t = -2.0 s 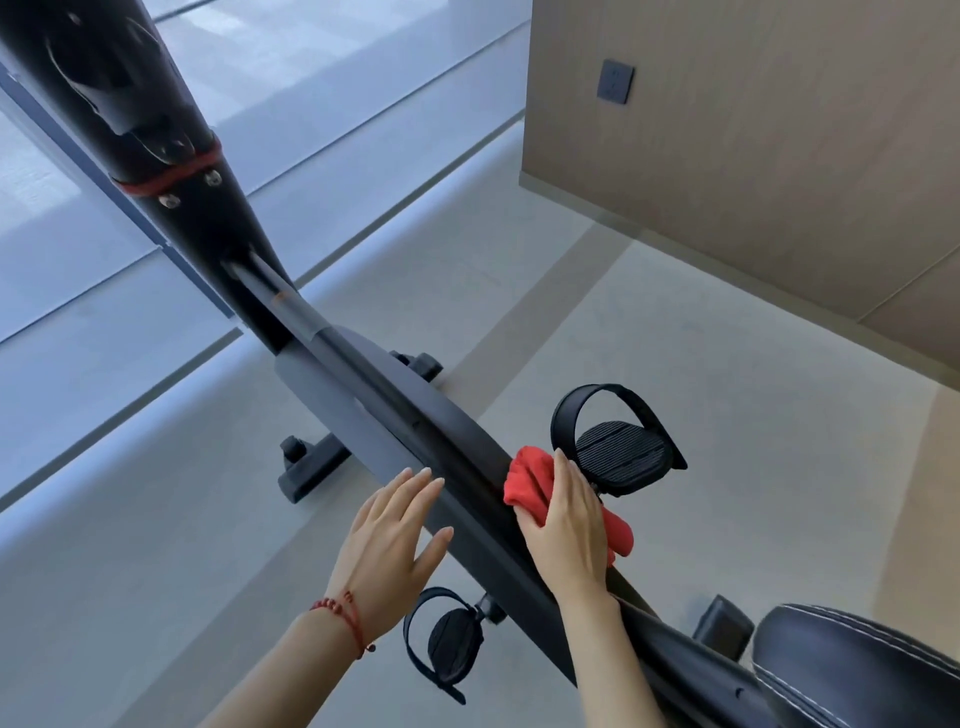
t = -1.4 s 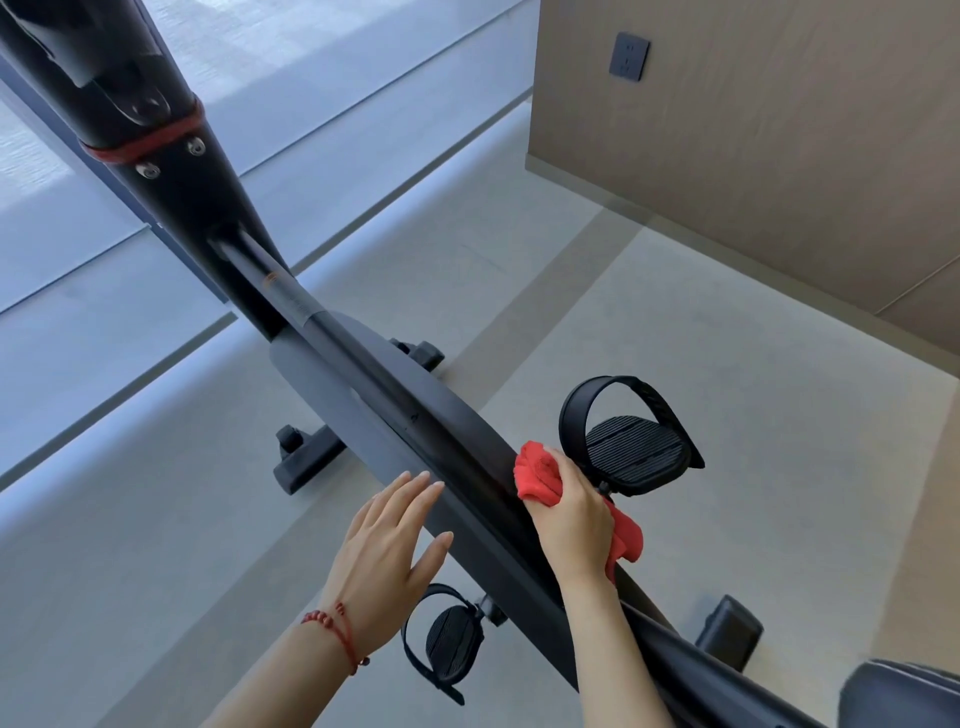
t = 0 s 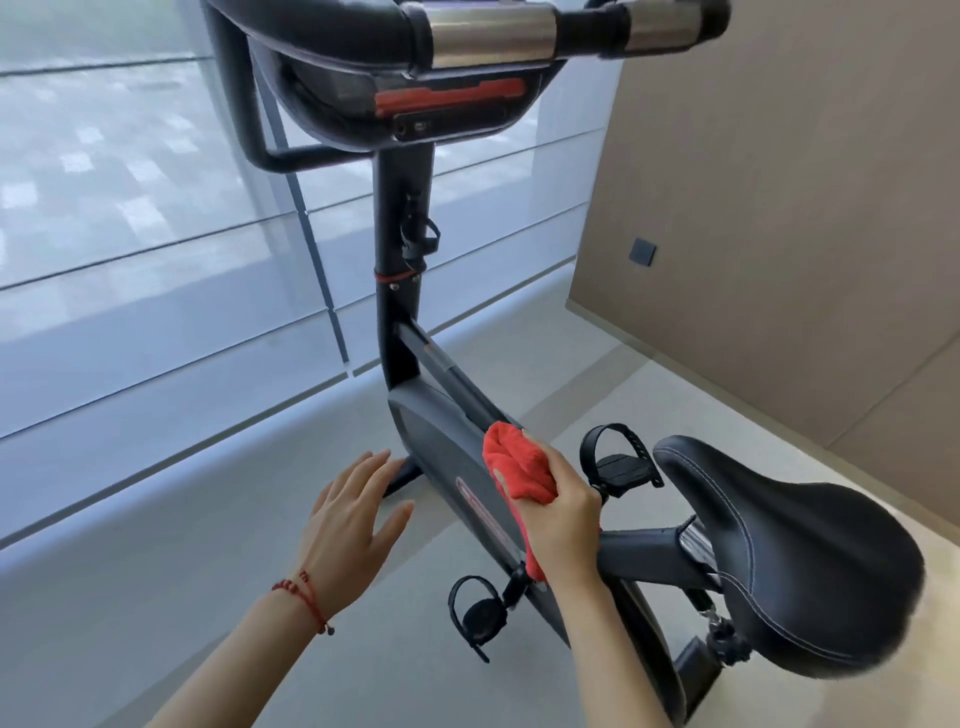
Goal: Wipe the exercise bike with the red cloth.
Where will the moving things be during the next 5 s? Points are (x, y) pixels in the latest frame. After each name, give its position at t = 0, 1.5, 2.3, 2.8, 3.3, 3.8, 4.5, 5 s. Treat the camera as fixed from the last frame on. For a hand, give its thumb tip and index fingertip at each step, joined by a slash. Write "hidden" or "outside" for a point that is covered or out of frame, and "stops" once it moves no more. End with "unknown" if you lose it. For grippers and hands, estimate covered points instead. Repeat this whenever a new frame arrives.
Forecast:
red cloth: (521, 477) outside outside outside outside outside outside outside
left hand: (417, 489)/(401, 465) outside outside outside outside outside outside outside
right hand: (496, 469)/(516, 436) outside outside outside outside outside outside outside

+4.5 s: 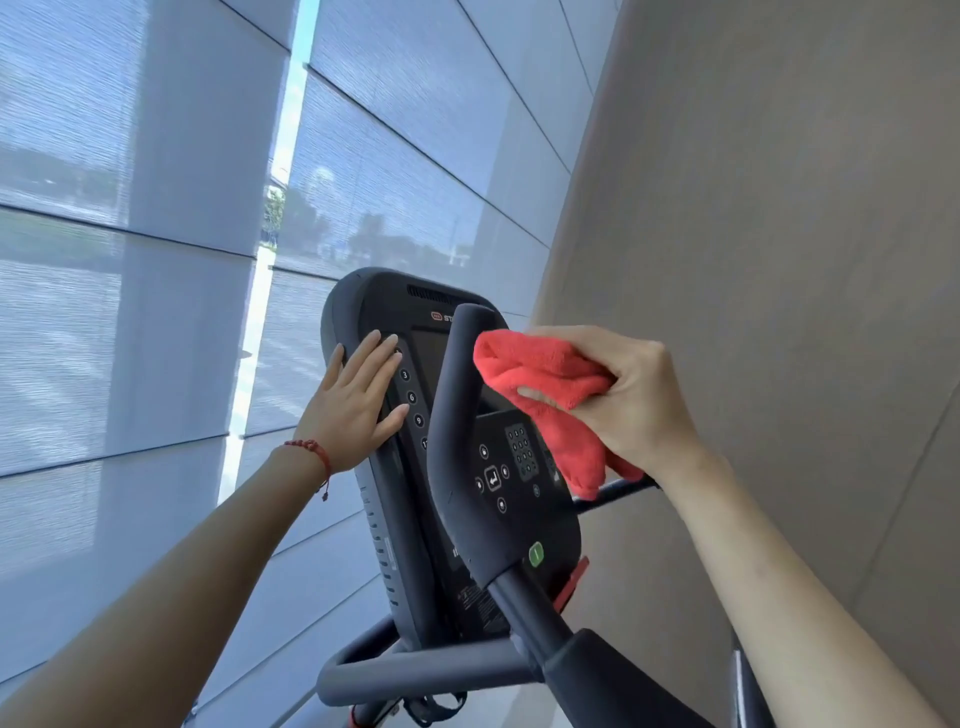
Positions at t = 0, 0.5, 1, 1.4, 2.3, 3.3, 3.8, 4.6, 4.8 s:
red cloth: (550, 387) (522, 310) (509, 297) (529, 336) (469, 483) outside outside outside outside
left hand: (408, 400)/(394, 355) (409, 395)/(392, 355) (406, 391)/(395, 352) (405, 391)/(394, 351) (402, 398)/(392, 368) (410, 706)/(374, 587) outside outside outside
right hand: (517, 389)/(524, 335) (496, 306)/(497, 259) (488, 299)/(483, 256) (502, 340)/(501, 293) (443, 501)/(436, 453) outside outside outside outside

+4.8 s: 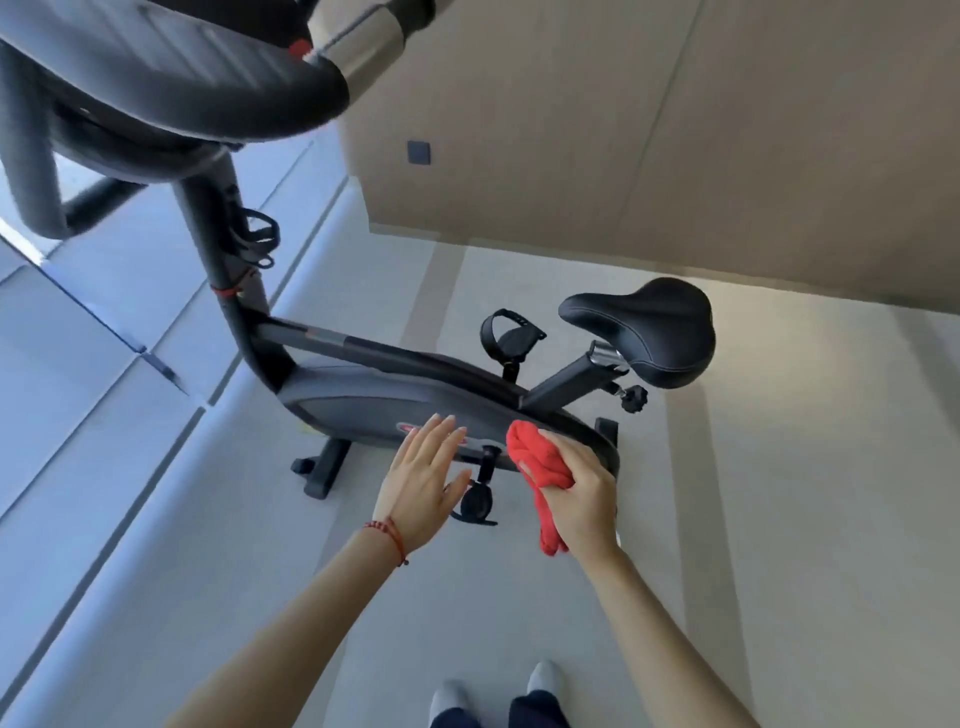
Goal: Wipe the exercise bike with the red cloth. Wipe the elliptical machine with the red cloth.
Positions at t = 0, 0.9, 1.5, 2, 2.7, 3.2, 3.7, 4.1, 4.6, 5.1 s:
red cloth: (538, 467) (880, 543) (945, 437) (955, 300) (833, 166) (738, 110) (653, 71) (585, 74) (502, 34) outside
left hand: (471, 464)/(461, 429) (801, 502)/(777, 476) (897, 401)/(859, 396) (910, 282)/(872, 285) (802, 164)/(772, 178) (710, 129)/(688, 133) (638, 84)/(613, 102) (574, 89)/(549, 107) (486, 54)/(460, 69) outside
right hand: (536, 472)/(538, 432) (891, 553)/(889, 516) (943, 443)/(956, 415) (950, 304)/outside (824, 168)/(828, 153) (732, 112)/(731, 100) (656, 65)/(639, 68) (585, 68)/(568, 73) (496, 31)/(486, 23) outside

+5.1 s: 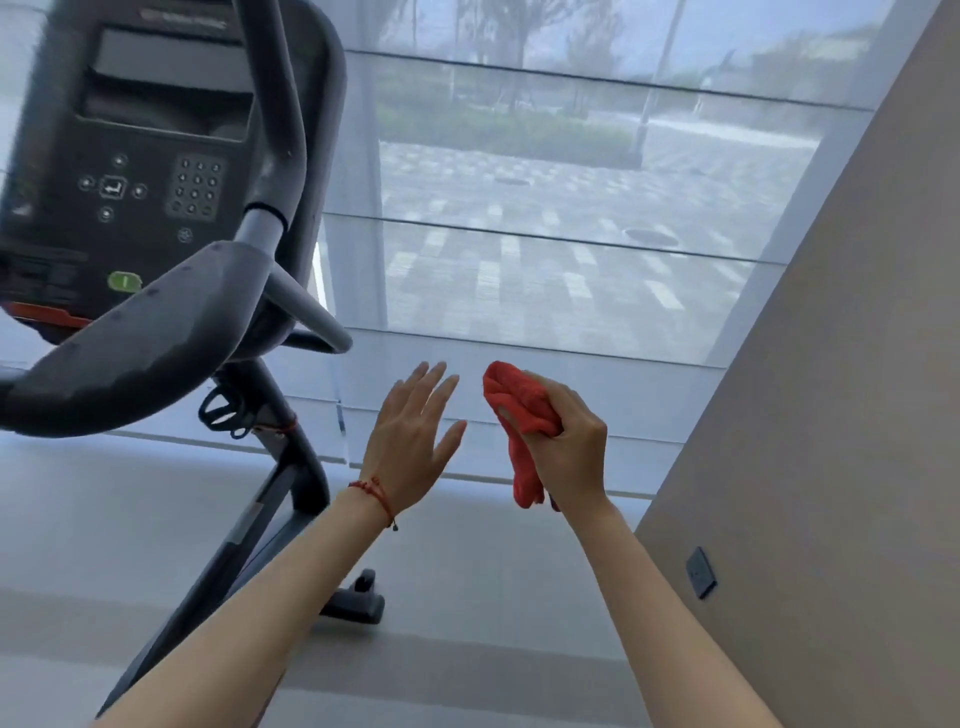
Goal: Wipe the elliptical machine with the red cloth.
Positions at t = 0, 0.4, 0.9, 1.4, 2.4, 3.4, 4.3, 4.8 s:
red cloth: (522, 413) (518, 279) (415, 153) (302, 134) (236, 125) (248, 44) outside outside
left hand: (463, 417)/(452, 380) (452, 276)/(437, 234) (283, 101)/(277, 51) (214, 152)/(224, 122) (236, 203)/(242, 170) (223, 195)/(228, 170) (211, 175)/(225, 167) (213, 173)/(226, 165)
right hand: (504, 402)/(516, 373) (503, 270)/(511, 237) (391, 136)/(401, 92) (291, 127)/(268, 77) (219, 103)/(203, 80) (235, 37)/(224, 3) outside outside

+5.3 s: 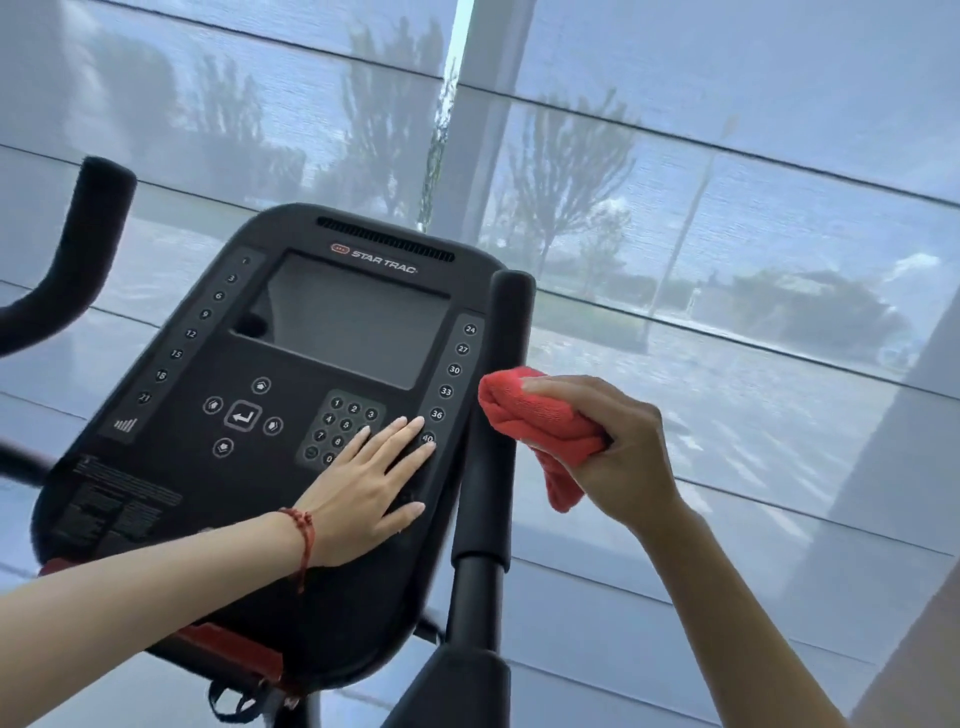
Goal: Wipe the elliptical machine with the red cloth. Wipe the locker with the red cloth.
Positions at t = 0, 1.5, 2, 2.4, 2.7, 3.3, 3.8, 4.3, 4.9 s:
red cloth: (543, 422) (774, 711) outside outside hidden hidden hidden hidden hidden
left hand: (426, 493)/(427, 439) (563, 614)/(544, 455) outside unknown
right hand: (540, 424)/(527, 385) (728, 661)/(737, 606) outside outside unknown

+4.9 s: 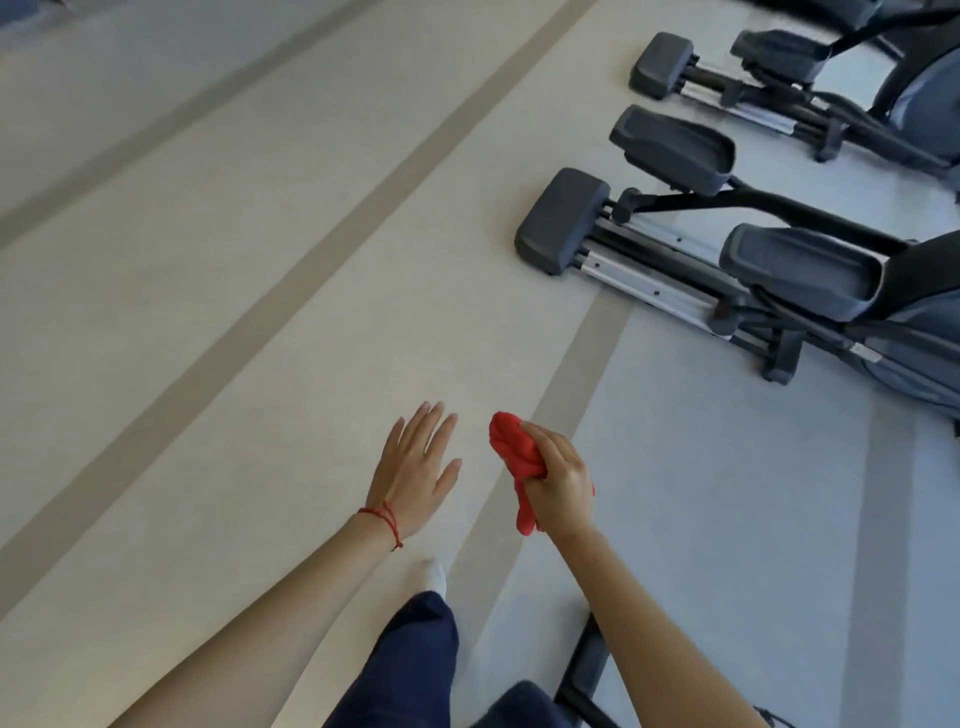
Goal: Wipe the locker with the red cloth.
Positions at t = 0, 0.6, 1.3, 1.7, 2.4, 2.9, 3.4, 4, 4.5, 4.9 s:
red cloth: (519, 456) (502, 222) (493, 54) outside outside outside outside outside outside outside
left hand: (454, 456)/(448, 423) (455, 218)/(446, 208) (456, 47)/(449, 47) outside outside outside outside outside outside outside
right hand: (538, 472)/(518, 423) (516, 235)/(501, 197) (504, 61)/(494, 34) outside outside outside outside outside outside outside

